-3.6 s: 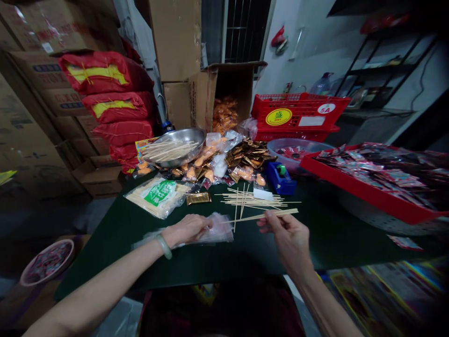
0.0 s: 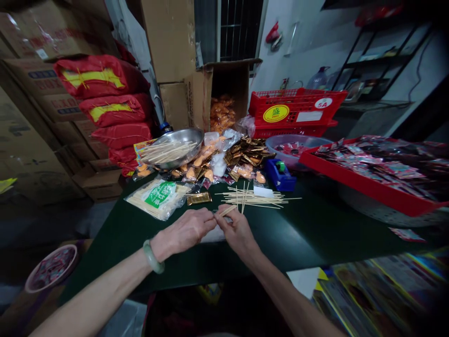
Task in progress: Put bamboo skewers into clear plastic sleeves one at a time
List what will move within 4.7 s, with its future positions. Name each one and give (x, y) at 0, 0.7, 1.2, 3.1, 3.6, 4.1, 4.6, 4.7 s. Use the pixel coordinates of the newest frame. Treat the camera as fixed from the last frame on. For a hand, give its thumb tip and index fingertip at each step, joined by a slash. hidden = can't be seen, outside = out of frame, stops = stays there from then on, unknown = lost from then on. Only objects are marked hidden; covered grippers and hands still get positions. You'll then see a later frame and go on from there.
small bunch of bamboo skewers: (213, 219) (258, 189) (216, 205) (232, 238) (240, 270) (227, 262) (224, 256) (223, 248)
clear plastic sleeve: (208, 224) (257, 191) (213, 206) (224, 236) (230, 268) (219, 261) (217, 256) (215, 247)
banded stack of clear plastic sleeves: (193, 234) (205, 229) stops
left hand: (209, 225)/(212, 233) (202, 231)/(202, 224) (226, 180)/(224, 186) (242, 192)/(238, 200) (232, 213)/(234, 211) (217, 209)/(228, 215) (211, 204)/(213, 198) (205, 205)/(209, 199)
right hand: (216, 213)/(215, 219) (259, 187)/(262, 190) (232, 182)/(237, 185) (295, 252)/(291, 236) (247, 221)/(240, 218) (248, 215)/(238, 221) (238, 214)/(246, 204) (240, 211)/(250, 203)

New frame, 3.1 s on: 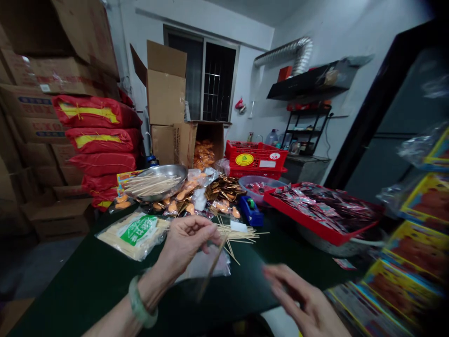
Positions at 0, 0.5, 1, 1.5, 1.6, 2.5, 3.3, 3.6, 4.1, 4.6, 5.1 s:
small bunch of bamboo skewers: (213, 267) (219, 298) (208, 292) (206, 290) (205, 280) (198, 272) (141, 181) (158, 177) hidden hidden hidden
clear plastic sleeve: (207, 265) (211, 297) (201, 293) (199, 289) (199, 280) (196, 271) (140, 182) (157, 178) hidden hidden hidden
small bunch of bamboo skewers: hidden hidden hidden hidden hidden hidden hidden hidden (221, 226) (230, 204) (259, 235)
left hand: (220, 226)/(218, 233) (213, 244)/(215, 243) (201, 241)/(210, 247) (197, 238)/(198, 232) (191, 238)/(195, 233) (197, 235)/(198, 246) (159, 166)/(160, 167) (179, 166)/(175, 163) (193, 207)/(195, 205) (221, 219)/(222, 217) (258, 259)/(252, 265)
right hand: (264, 284)/(261, 269) (225, 252)/(220, 250) (226, 247)/(218, 253) (218, 246)/(224, 237) (220, 244)/(227, 237) (214, 244)/(218, 235) (236, 231)/(235, 231) (219, 236)/(227, 226) (224, 226)/(222, 226) (228, 202)/(230, 207) (257, 223)/(258, 231)

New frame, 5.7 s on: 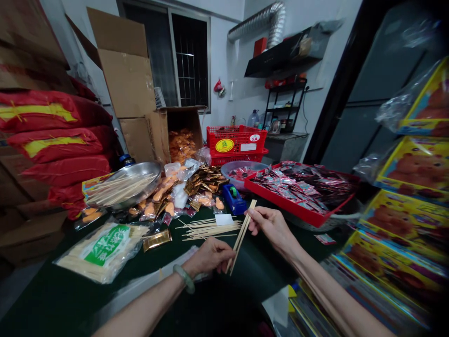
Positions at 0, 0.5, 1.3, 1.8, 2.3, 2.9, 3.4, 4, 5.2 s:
small bunch of bamboo skewers: (242, 236) (253, 231) (226, 246) (226, 243) (218, 244) (213, 244) (174, 263) (226, 230) (166, 285)
clear plastic sleeve: hidden hidden hidden hidden hidden hidden (168, 269) (224, 235) (160, 284)
banded stack of clear plastic sleeves: (160, 278) (160, 278) (165, 284) (164, 282) (166, 280) (163, 280) (148, 288) (156, 283) (149, 297)
single bamboo skewer: (236, 242) (224, 211) hidden hidden hidden hidden hidden hidden hidden
left hand: (240, 253)/(233, 266) (217, 225)/(214, 233) (180, 276)/(193, 268) (180, 274)/(188, 261) (181, 275)/(189, 269) (173, 275)/(176, 284) (173, 266)/(178, 271) (162, 282)/(166, 278) (173, 233)/(181, 236)
right hand: (246, 210)/(246, 219) (257, 213)/(259, 218) (228, 237)/(232, 243) (229, 232)/(232, 237) (222, 235)/(224, 243) (218, 232)/(223, 240) (181, 254)/(181, 261) (232, 222)/(237, 226) (183, 214)/(181, 219)

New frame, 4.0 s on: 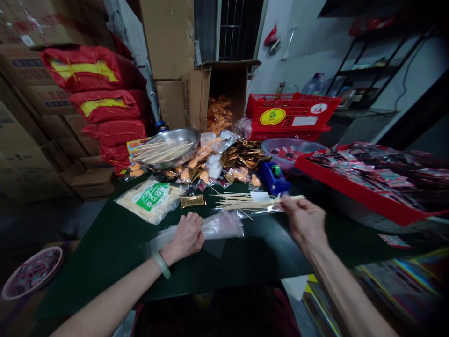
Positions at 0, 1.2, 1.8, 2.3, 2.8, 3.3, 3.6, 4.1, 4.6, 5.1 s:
small bunch of bamboo skewers: (272, 202) (229, 233) (222, 267) (248, 266) (247, 279) (252, 246) (260, 273) (248, 259) (236, 285) (242, 290)
clear plastic sleeve: (268, 206) (223, 231) (217, 263) (239, 260) (236, 273) (242, 242) (249, 269) (239, 257) (226, 280) (231, 285)
left hand: (200, 232)/(202, 230) (241, 188)/(244, 193) (246, 215)/(245, 234) (266, 219)/(273, 239) (268, 227)/(271, 245) (258, 202)/(260, 203) (268, 209)/(269, 203) (257, 223)/(248, 217) (248, 219)/(246, 216) (241, 218)/(240, 223)
right hand: (282, 195)/(286, 201) (252, 170)/(246, 176) (255, 207)/(249, 215) (280, 221)/(266, 224) (311, 204)/(304, 212) (324, 293)/(313, 286) (261, 247)/(255, 243) (252, 235)/(253, 244) (258, 227)/(257, 215) (266, 233)/(265, 235)

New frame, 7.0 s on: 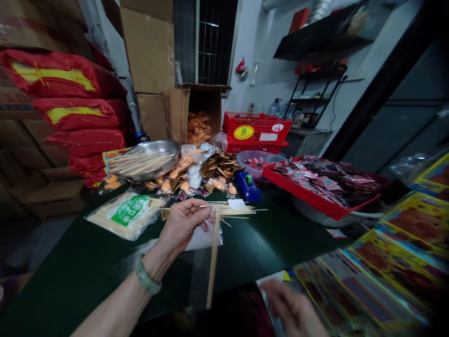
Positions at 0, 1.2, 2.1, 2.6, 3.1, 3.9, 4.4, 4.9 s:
small bunch of bamboo skewers: (214, 256) (135, 146) hidden hidden hidden hidden hidden hidden
clear plastic sleeve: (206, 256) (135, 148) hidden hidden hidden hidden hidden hidden
small bunch of bamboo skewers: hidden hidden (213, 191) (246, 197) (255, 223) (241, 219) stops
left hand: (214, 210)/(210, 209) (149, 134)/(144, 135) (189, 187)/(189, 189) (247, 226)/(246, 230) (244, 245)/(242, 251) (193, 245)/(206, 239) (193, 240)/(196, 244) (192, 237)/(190, 244)
right hand: (263, 272)/(256, 269) (232, 206)/(231, 207) (218, 192)/(218, 197) (240, 210)/(245, 219) (269, 204)/(265, 208) (250, 208)/(249, 214) (247, 210)/(246, 214) (250, 209)/(249, 212)

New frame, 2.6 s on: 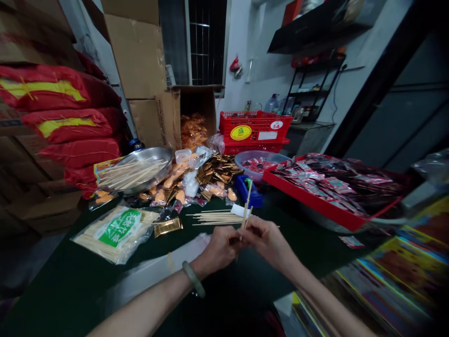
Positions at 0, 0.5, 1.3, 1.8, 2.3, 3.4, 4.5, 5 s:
small bunch of bamboo skewers: (246, 211) (257, 243) (241, 239) (237, 238) (239, 237) (213, 240) (234, 238) (233, 238)
banded stack of clear plastic sleeves: (170, 264) (170, 264) (173, 269) (177, 264) (177, 265) (175, 267) (179, 264) (179, 264)
left hand: (248, 244)/(248, 250) (247, 266)/(245, 272) (188, 269)/(203, 259) (187, 264)/(192, 267) (187, 259)/(185, 267) (183, 254)/(187, 256) (189, 258)/(191, 261) (187, 258)/(187, 262)
right hand: (238, 229)/(245, 239) (271, 226)/(267, 228) (250, 227)/(249, 232) (246, 230)/(245, 234) (250, 228)/(250, 230) (230, 219)/(232, 225) (249, 228)/(248, 233) (251, 229)/(249, 233)

